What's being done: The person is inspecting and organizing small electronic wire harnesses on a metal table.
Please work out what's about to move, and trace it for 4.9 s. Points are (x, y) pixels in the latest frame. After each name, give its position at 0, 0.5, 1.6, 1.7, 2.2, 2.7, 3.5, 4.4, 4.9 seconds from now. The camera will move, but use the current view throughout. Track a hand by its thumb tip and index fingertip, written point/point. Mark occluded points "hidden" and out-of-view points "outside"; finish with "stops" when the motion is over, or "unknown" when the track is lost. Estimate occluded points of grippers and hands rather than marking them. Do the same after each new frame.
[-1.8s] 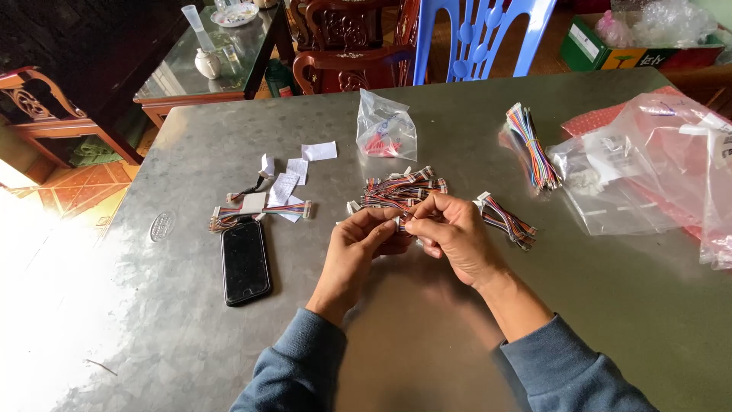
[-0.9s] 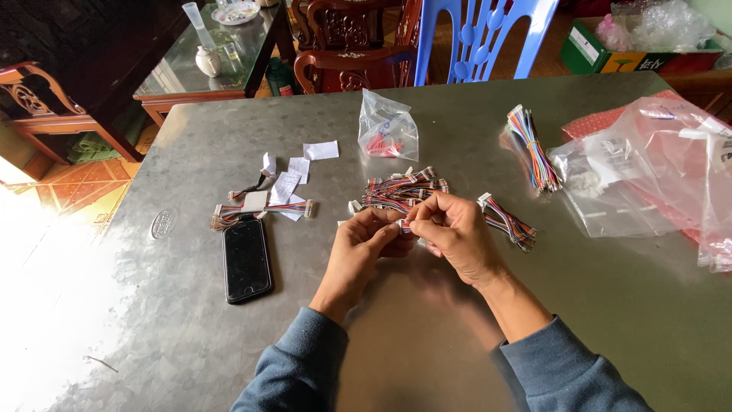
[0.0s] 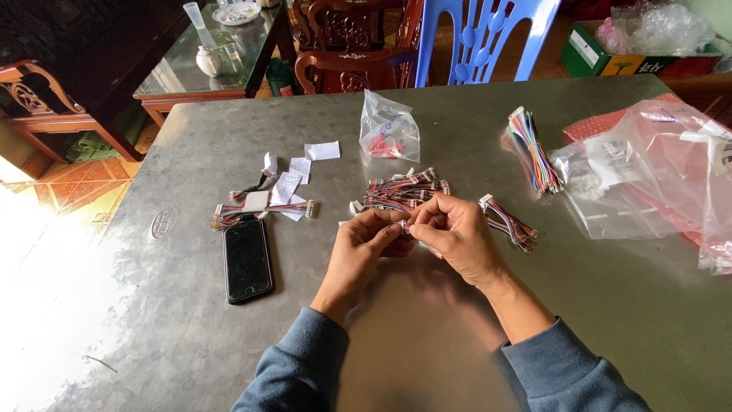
multicolored wire harness with white connector: (411, 225) (427, 214) hidden hidden hidden hidden hidden hidden hidden
multicolored wire harness with white connector: hidden hidden (419, 194) (420, 196) (408, 205) (417, 213) (434, 203) (414, 212) (415, 212)
left hand: (402, 226)/(407, 216) (399, 221)/(397, 202) (385, 222)/(382, 231) (386, 227)/(385, 228) (410, 228)/(407, 223) (419, 233)/(419, 240) (408, 239)/(406, 231) (391, 218)/(394, 207) (389, 217)/(393, 208)
right hand: (412, 231)/(419, 230) (430, 217)/(433, 214) (429, 209)/(432, 194) (430, 211)/(429, 203) (404, 218)/(404, 221) (410, 206)/(412, 208) (423, 213)/(426, 211) (404, 225)/(410, 227) (404, 224)/(410, 226)

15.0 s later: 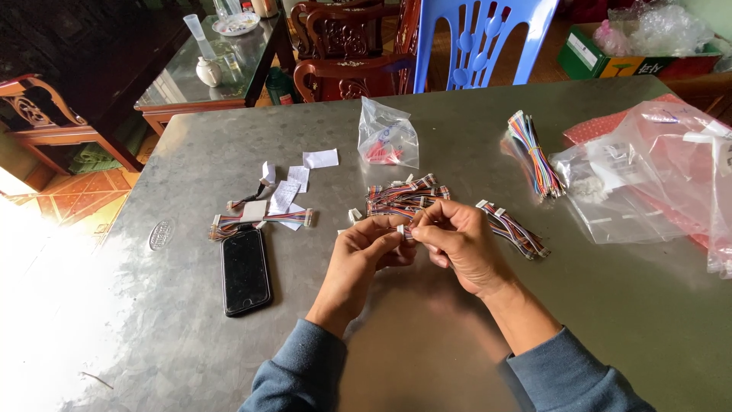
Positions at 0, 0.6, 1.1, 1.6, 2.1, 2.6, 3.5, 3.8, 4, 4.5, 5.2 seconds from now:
multicolored wire harness with white connector: (416, 224) (418, 223) (416, 224) (410, 226) (415, 225) (416, 224) (412, 233) (411, 234) (411, 234) (410, 233) (490, 215)
left hand: (401, 234)/(407, 223) (398, 236)/(404, 220) (398, 236)/(404, 222) (395, 234)/(402, 223) (398, 232)/(406, 222) (397, 235)/(404, 220) (399, 235)/(406, 222) (401, 236)/(406, 225) (401, 237)/(406, 225) (401, 236)/(406, 225) (365, 217)/(367, 241)
right hand: (410, 232)/(418, 232) (412, 238)/(421, 237) (408, 237)/(417, 236) (406, 232)/(413, 234) (411, 233)/(421, 232) (411, 239)/(419, 237) (412, 227)/(418, 227) (415, 239)/(420, 238) (416, 240)/(420, 239) (405, 238)/(412, 236) (487, 214)/(493, 209)

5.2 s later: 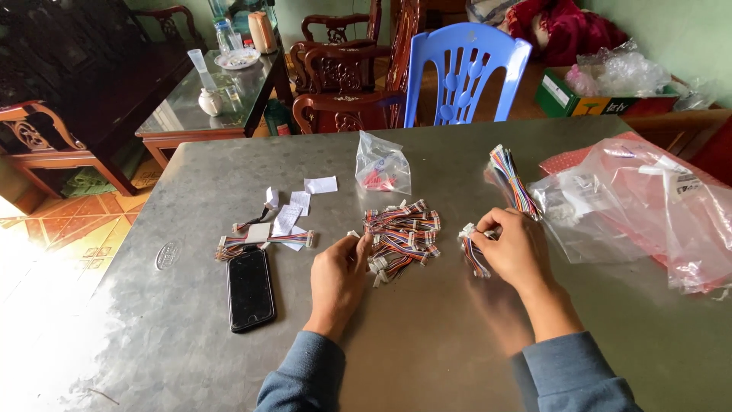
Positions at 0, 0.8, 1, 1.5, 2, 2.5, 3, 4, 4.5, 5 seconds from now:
multicolored wire harness with white connector: hidden (412, 238) (407, 235) (395, 237) (399, 232) (402, 242) (410, 244) (422, 233) (424, 235) (418, 240)
left hand: (367, 238)/(367, 260) (388, 265)/(385, 261) (380, 260)/(379, 246) (387, 261)/(383, 240) (404, 251)/(403, 248) (398, 275)/(399, 272) (398, 271)/(402, 272) (383, 287)/(374, 282) (396, 248)/(400, 240) (397, 249)/(400, 245)
right hand: (475, 236)/(481, 232) (432, 243)/(427, 241) (432, 240)/(426, 237) (412, 250)/(413, 248) (400, 245)/(401, 243) (395, 255)/(399, 254) (400, 243)/(406, 244) (410, 239)/(414, 237) (412, 246)/(415, 244) (403, 252)/(407, 251)

